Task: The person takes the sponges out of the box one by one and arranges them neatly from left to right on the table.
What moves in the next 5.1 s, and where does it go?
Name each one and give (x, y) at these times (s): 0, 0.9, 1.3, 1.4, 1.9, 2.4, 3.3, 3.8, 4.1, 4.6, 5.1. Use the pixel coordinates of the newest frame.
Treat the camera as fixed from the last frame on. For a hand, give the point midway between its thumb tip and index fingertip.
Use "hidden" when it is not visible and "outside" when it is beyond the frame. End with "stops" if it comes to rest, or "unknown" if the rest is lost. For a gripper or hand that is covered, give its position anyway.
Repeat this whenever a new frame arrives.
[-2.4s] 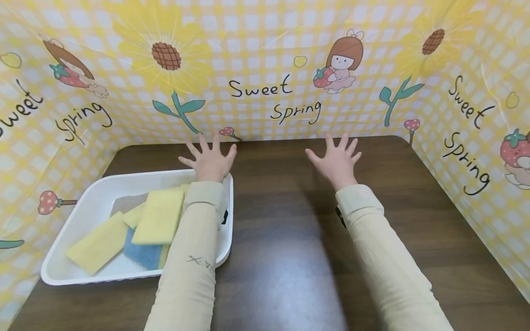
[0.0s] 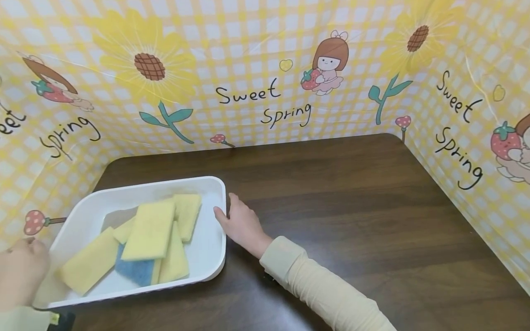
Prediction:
white plastic tray: (135, 241) (139, 240) (139, 240) (140, 240) (147, 239) (156, 236) (182, 227) (193, 223) (200, 221) (209, 219) (217, 219)
left hand: (32, 237) (53, 234) (51, 235) (52, 235) (57, 239) (68, 236) (95, 226) (105, 221) (111, 220) (122, 219) (132, 220)
right hand: (217, 199) (218, 205) (217, 204) (217, 204) (222, 204) (230, 201) (249, 196) (258, 195) (264, 194) (273, 193) (280, 193)

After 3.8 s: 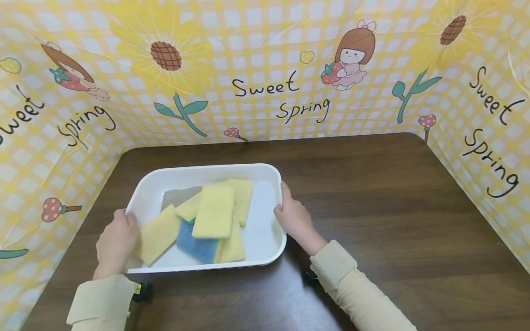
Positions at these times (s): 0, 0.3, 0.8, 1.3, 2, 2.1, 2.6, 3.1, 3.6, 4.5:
white plastic tray: (205, 218) (211, 216) (221, 214) (229, 215) (239, 215) (241, 215) (250, 215) (260, 214) (270, 213) (280, 210)
left hand: (120, 212) (125, 211) (135, 211) (146, 212) (154, 206) (156, 204) (164, 205) (173, 204) (182, 204) (194, 201)
right hand: (272, 192) (278, 191) (287, 191) (294, 192) (302, 194) (303, 194) (311, 193) (320, 192) (329, 191) (336, 188)

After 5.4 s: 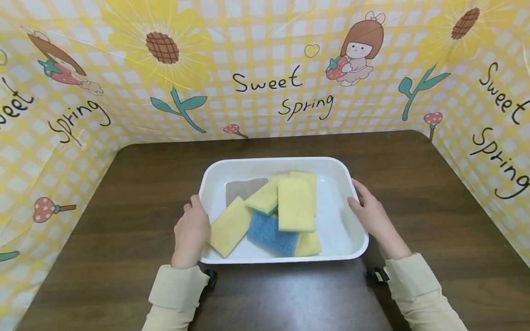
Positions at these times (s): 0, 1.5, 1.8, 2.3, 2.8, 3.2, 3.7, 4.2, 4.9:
yellow sponge: (296, 204) (296, 203) (296, 204) (293, 205) (294, 201) (309, 179) (341, 137) (359, 123) (354, 134)
right hand: (340, 188) (301, 212) (300, 213) (298, 213) (301, 209) (319, 188) (352, 149) (366, 133) (359, 141)

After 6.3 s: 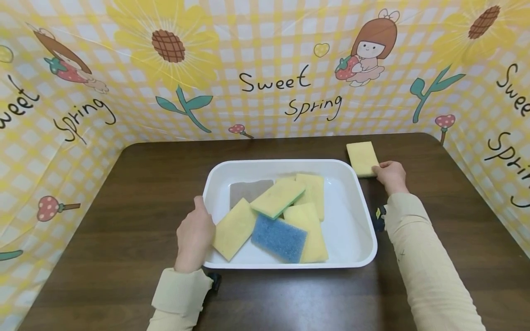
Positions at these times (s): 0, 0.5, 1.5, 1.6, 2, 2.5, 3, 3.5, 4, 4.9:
right hand: (365, 168) (367, 168) (386, 151) (388, 145) (374, 140) (334, 181) (317, 215) (314, 231) (312, 242) (313, 238)

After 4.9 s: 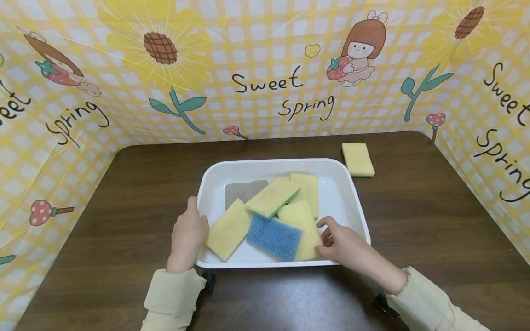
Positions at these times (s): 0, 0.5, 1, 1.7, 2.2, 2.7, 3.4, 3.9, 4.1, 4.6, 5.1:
yellow sponge: (302, 228) (303, 226) (306, 223) (314, 213) (320, 202) (333, 186) (353, 160) (366, 149) (370, 145) (382, 144) (386, 149)
right hand: (307, 237) (309, 230) (314, 225) (325, 215) (332, 206) (346, 190) (364, 167) (375, 156) (378, 152) (387, 152) (392, 155)

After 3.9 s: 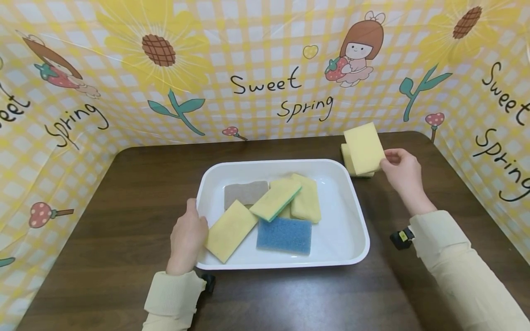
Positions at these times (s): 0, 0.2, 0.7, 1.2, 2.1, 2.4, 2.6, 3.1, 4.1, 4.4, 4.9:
yellow sponge: (365, 149) (368, 145) (381, 144) (384, 149) (388, 154) (388, 156) (387, 157) (384, 158) stops
right hand: (374, 156) (376, 153) (386, 152) (391, 155) (394, 161) (394, 162) (394, 163) (391, 163) (389, 166) (388, 166) (391, 157)

